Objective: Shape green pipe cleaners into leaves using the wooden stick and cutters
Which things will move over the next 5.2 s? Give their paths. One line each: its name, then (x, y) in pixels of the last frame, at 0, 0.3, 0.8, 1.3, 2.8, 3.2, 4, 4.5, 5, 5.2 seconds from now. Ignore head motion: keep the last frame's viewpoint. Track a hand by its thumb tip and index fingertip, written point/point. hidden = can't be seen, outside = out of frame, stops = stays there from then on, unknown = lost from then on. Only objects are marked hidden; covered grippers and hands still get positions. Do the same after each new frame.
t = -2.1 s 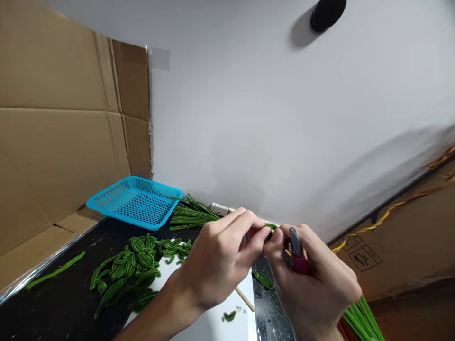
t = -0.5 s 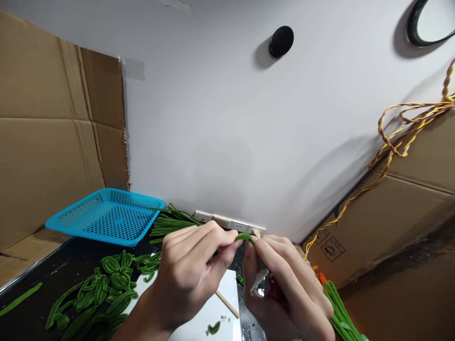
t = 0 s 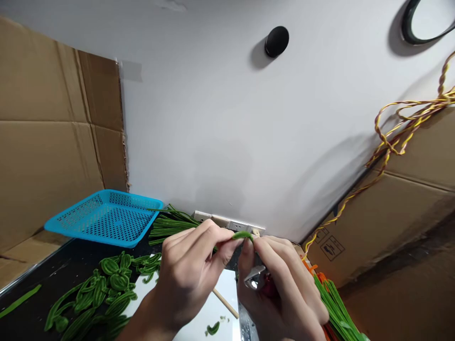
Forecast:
red-handled cutters: (262, 281) (265, 285) (257, 264) (271, 259) (247, 247) (246, 243) (242, 241) (242, 242) (241, 241) (247, 240)
small green pipe cleaner leaf: (242, 235) (242, 237) (231, 229) (232, 233) (228, 233) (229, 232) (233, 239) stops
left hand: (234, 239)/(235, 244) (231, 241)/(239, 247) (238, 234)/(243, 231) (233, 236)/(232, 232) (223, 235)/(222, 238) (226, 237)/(225, 236) (226, 238)/(231, 245) (225, 239)/(232, 249) stops
right hand: (254, 241)/(246, 247) (255, 244)/(247, 248) (245, 239)/(235, 238) (248, 239)/(238, 236) (236, 237)/(223, 241) (232, 232)/(219, 232) (234, 232)/(219, 237) (242, 240)/(224, 240) (243, 239)/(226, 239) (246, 235)/(231, 237)

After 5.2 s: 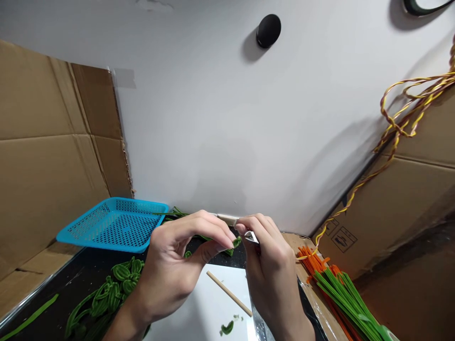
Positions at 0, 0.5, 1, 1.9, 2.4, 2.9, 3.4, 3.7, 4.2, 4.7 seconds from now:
red-handled cutters: (252, 240) (248, 242) (247, 243) (260, 251) (250, 256) (253, 251) (252, 255) (251, 257) (248, 258) (271, 246)
small green pipe cleaner leaf: (236, 242) (237, 249) (233, 247) (233, 247) (238, 259) (238, 256) (237, 260) (236, 262) (233, 262) (232, 241)
left hand: (227, 238)/(236, 252) (227, 245)/(234, 265) (223, 242)/(231, 261) (222, 240)/(226, 267) (234, 252)/(236, 284) (230, 251)/(230, 285) (230, 257)/(229, 291) (231, 262)/(228, 294) (232, 260)/(224, 300) (219, 237)/(227, 246)
right hand: (251, 234)/(236, 238) (252, 242)/(233, 240) (253, 241)/(234, 239) (249, 233)/(239, 240) (249, 231)/(237, 242) (256, 230)/(242, 237) (253, 234)/(245, 243) (253, 234)/(244, 242) (262, 241)/(243, 245) (256, 230)/(248, 241)

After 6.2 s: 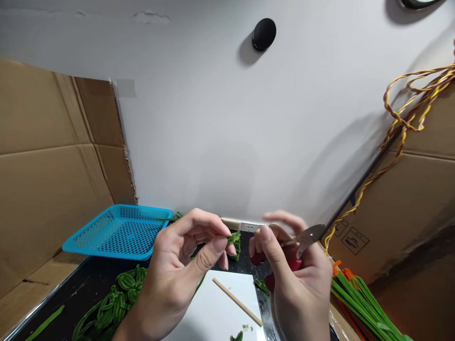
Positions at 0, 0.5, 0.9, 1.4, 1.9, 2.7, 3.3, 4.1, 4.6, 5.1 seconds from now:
red-handled cutters: (293, 250) (281, 250) (264, 255) (267, 258) (266, 259) (276, 256) (263, 260) (258, 252) (238, 265) (241, 262)
small green pipe cleaner leaf: (234, 238) (240, 248) (240, 250) (238, 251) (240, 258) (243, 265) (243, 247) (227, 227) (218, 215) (222, 218)
left hand: (227, 236)/(227, 238) (232, 242)/(236, 246) (234, 243)/(232, 252) (230, 242)/(223, 240) (237, 250)/(227, 248) (244, 260)/(233, 263) (237, 241)/(247, 260) (230, 232)/(236, 229) (222, 230)/(221, 223) (224, 227)/(227, 222)
right hand: (264, 229)/(262, 224) (260, 228)/(256, 245) (247, 233)/(243, 261) (257, 232)/(247, 253) (256, 234)/(249, 264) (262, 225)/(255, 232) (250, 226)/(254, 254) (238, 232)/(247, 241) (232, 282)/(232, 243) (230, 269)/(234, 240)

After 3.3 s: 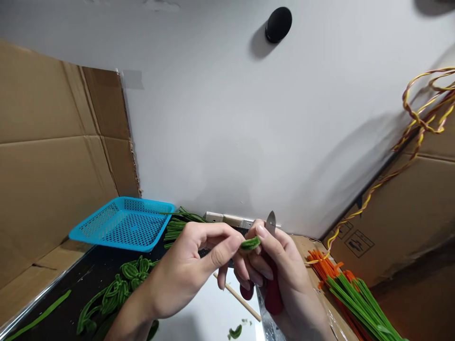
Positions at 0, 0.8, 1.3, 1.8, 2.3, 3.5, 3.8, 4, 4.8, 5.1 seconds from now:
red-handled cutters: (270, 258) (264, 249) (244, 261) (248, 258) (250, 253) (245, 249) (246, 250) (243, 251) (246, 252) (249, 251)
small green pipe cleaner leaf: (250, 243) (233, 223) (224, 211) (228, 213) (238, 211) (228, 222) (227, 220) (222, 219) (225, 223) (228, 222)
left hand: (244, 237)/(254, 256) (236, 228)/(242, 226) (228, 226)/(227, 218) (230, 222)/(234, 218) (229, 230)/(240, 217) (235, 224)/(238, 214) (231, 226)/(240, 214) (229, 222)/(237, 218) (236, 228)/(237, 211) (215, 206)/(237, 213)
right hand: (258, 223)/(261, 251) (245, 228)/(253, 238) (239, 277)/(238, 239) (237, 264)/(240, 236) (237, 250)/(242, 231) (240, 248)/(242, 204) (241, 249)/(244, 204) (241, 250)/(240, 205) (243, 250)/(245, 202) (247, 251)/(250, 202)

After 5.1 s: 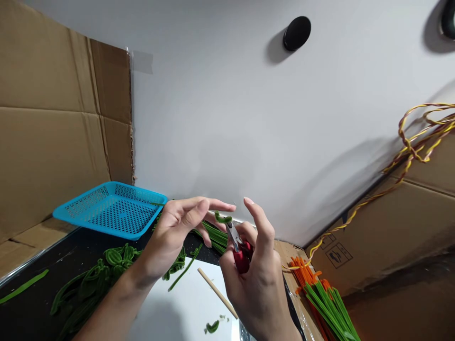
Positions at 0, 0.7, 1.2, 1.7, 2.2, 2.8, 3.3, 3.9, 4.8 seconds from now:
red-handled cutters: (239, 249) (240, 251) (238, 254) (238, 253) (240, 256) (239, 257) (239, 258) (241, 250) (256, 244)
small green pipe cleaner leaf: (223, 219) (227, 226) (226, 228) (226, 228) (224, 230) (226, 231) (226, 229) (210, 201) (235, 220)
left hand: (212, 201)/(233, 211) (228, 227)/(226, 209) (226, 226)/(224, 214) (226, 229)/(223, 216) (229, 236)/(229, 212) (226, 235)/(227, 216) (230, 242)/(229, 214) (213, 205)/(212, 202) (239, 223)/(234, 227)
right hand: (236, 249)/(247, 201) (236, 250)/(246, 202) (233, 250)/(247, 200) (233, 249)/(248, 199) (232, 253)/(246, 202) (232, 254)/(246, 200) (233, 252)/(248, 199) (233, 244)/(227, 212) (239, 230)/(231, 223)

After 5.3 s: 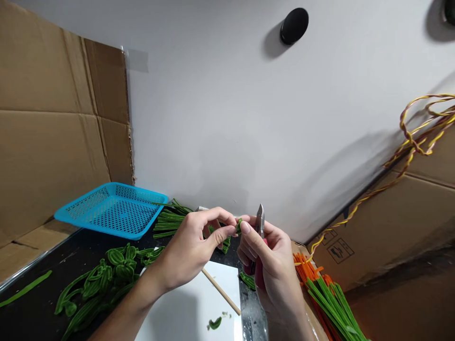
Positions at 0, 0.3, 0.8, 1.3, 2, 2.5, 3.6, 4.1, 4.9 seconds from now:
red-handled cutters: (259, 242) (259, 243) (260, 244) (259, 242) (258, 247) (270, 244) hidden hidden (264, 265)
left hand: (239, 226)/(236, 234) (240, 227)/(233, 234) (243, 231)/(236, 239) (240, 228)/(238, 223) (235, 230)/(239, 228) (240, 238)/(246, 219) (168, 248)/(166, 238) (166, 253)/(181, 226) (259, 292)/(264, 247)
right hand: (242, 221)/(236, 224) (240, 223)/(238, 228) (246, 226)/(244, 240) (247, 220)/(245, 235) (246, 219)/(247, 249) (257, 225)/(257, 265) unknown

